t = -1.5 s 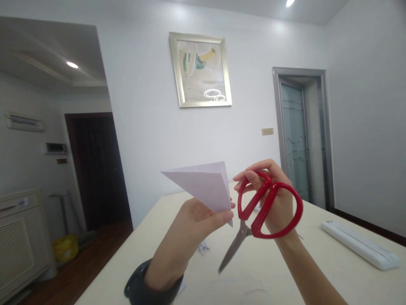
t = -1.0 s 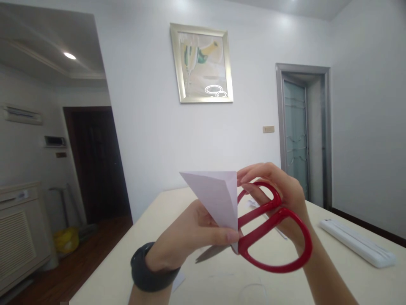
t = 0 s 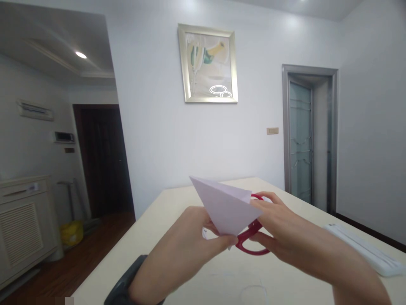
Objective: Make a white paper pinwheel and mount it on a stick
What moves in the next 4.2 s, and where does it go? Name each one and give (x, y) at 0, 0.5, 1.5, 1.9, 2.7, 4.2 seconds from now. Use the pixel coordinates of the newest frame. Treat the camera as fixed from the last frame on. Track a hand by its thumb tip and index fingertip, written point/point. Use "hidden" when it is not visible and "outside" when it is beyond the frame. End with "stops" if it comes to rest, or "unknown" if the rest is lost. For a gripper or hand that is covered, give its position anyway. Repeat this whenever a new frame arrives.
creased white paper square: (228, 207) (210, 189) (241, 192) (224, 185) (213, 195) (215, 274)
red-handled scissors: (249, 230) (273, 172) (278, 172) (281, 177) (279, 175) (236, 241)
left hand: (234, 234)/(241, 228) (224, 223)/(228, 226) (245, 226)/(234, 188) unknown
right hand: (261, 232)/(253, 240) (259, 183)/(266, 184) (261, 189)/(273, 186) (259, 192)/(278, 187) (258, 197)/(266, 191) (232, 242)/(230, 259)

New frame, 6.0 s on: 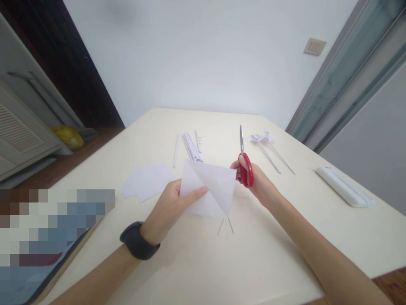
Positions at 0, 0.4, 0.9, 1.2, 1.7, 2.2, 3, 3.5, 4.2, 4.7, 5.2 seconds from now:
creased white paper square: (209, 188) (208, 189) (210, 192) (209, 192) (205, 189) (212, 172) (184, 151) (162, 139) (183, 149) stops
red-handled scissors: (243, 158) (240, 178) (240, 193) (239, 184) (235, 165) (246, 158) (241, 158) (224, 183) (207, 203) stops
left hand: (206, 189)/(209, 186) (209, 187)/(208, 188) (210, 189)/(211, 192) (209, 189)/(209, 187) (205, 186)/(205, 183) (201, 178)/(209, 181) (191, 173)/(187, 193) (173, 164)/(169, 186) (189, 177)/(191, 191) (189, 177)/(189, 190) (188, 178)/(187, 193)
right hand: (240, 159)/(233, 173) (237, 183)/(240, 184) (237, 188)/(233, 188) (236, 187)/(233, 187) (230, 173)/(228, 175) (235, 169)/(236, 165) (243, 156)/(235, 167) (237, 175)/(212, 200) (209, 208)/(199, 225) (209, 208)/(198, 224) (211, 206)/(198, 225)

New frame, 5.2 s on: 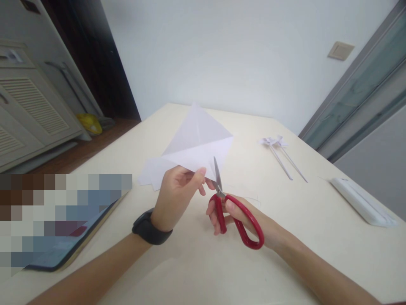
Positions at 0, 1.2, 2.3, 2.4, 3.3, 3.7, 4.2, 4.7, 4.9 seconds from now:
left hand: (205, 172)/(204, 186) (206, 173)/(204, 186) (206, 173)/(205, 188) (206, 173)/(204, 189) (205, 171)/(204, 189) (205, 171)/(201, 190) (204, 171)/(200, 194) (196, 167)/(193, 190) (199, 167)/(197, 177)
right hand: (227, 201)/(212, 219) (228, 198)/(212, 220) (232, 197)/(213, 220) (231, 197)/(213, 221) (228, 199)/(216, 219) (224, 203)/(221, 222) (222, 203)/(232, 225) stops

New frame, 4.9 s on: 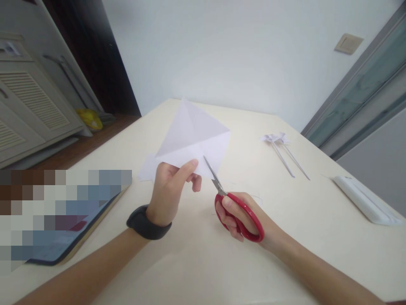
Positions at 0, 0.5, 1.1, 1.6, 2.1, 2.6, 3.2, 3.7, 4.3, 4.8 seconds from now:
creased white paper square: (197, 140) (207, 147) (210, 152) (210, 151) (210, 150) (207, 148) (213, 166) (224, 175) (220, 157) (186, 135)
red-handled scissors: (223, 195) (226, 194) (230, 192) (230, 193) (231, 193) (225, 193) (262, 161) (260, 168) (255, 166) (230, 193)
left hand: (200, 163)/(198, 173) (207, 169)/(204, 179) (213, 173)/(208, 184) (211, 172)/(207, 183) (212, 172)/(205, 184) (205, 168)/(199, 184) (199, 176)/(189, 181) unknown
right hand: (222, 202)/(233, 223) (233, 196)/(227, 221) (238, 194)/(230, 221) (227, 196)/(234, 221) (227, 196)/(232, 219) (223, 200)/(234, 223) (252, 167)/(250, 179) (242, 180)/(245, 179) (243, 179)/(245, 186) (240, 198)/(224, 217)

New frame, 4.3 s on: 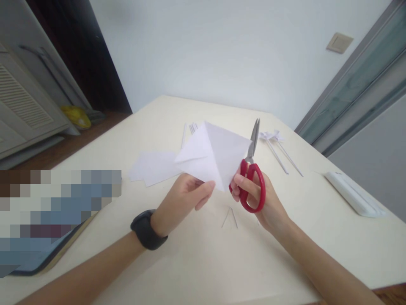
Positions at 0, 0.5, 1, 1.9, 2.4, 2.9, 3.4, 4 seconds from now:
creased white paper square: (213, 155) (177, 133) (196, 141) (196, 142) (198, 140) (197, 140) (196, 142) (195, 145)
red-handled scissors: (249, 164) (223, 192) (220, 197) stops
left hand: (215, 183)/(201, 208) (192, 164)/(176, 191) (203, 173)/(186, 198) (204, 174)/(190, 198) (203, 174)/(191, 198) (203, 173)/(191, 198) (203, 174)/(187, 200) (201, 169)/(187, 190)
right hand: (237, 177)/(239, 185) (234, 197)/(218, 217) (219, 205)/(212, 220) (220, 197)/(202, 220) (218, 201)/(209, 229) (216, 205)/(215, 228) (211, 205)/(222, 226) (215, 203)/(228, 223)

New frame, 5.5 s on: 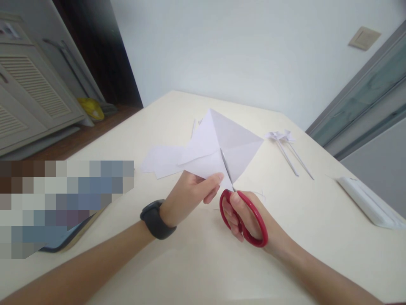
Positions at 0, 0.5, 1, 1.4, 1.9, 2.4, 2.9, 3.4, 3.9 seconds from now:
creased white paper square: (219, 148) (201, 138) (226, 180) (237, 168) (239, 162) (240, 160) (201, 125) (213, 133) (213, 134)
red-handled scissors: (234, 191) (226, 196) (267, 159) (275, 159) (274, 165) (277, 168) (239, 187) (233, 194) (234, 194)
left hand: (221, 174)/(207, 194) (208, 159)/(193, 174) (216, 186)/(211, 189) (236, 194)/(218, 205) (227, 173)/(207, 187) (237, 184)/(219, 207) (206, 156)/(189, 184) (216, 166)/(203, 199) (216, 165)/(200, 197)
right hand: (228, 195)/(235, 222) (220, 208)/(234, 229) (260, 164)/(252, 175) (258, 165)/(252, 168) (255, 172)/(253, 176) (257, 169)/(254, 173) (240, 196)/(233, 209) (236, 203)/(228, 224) (240, 202)/(227, 226)

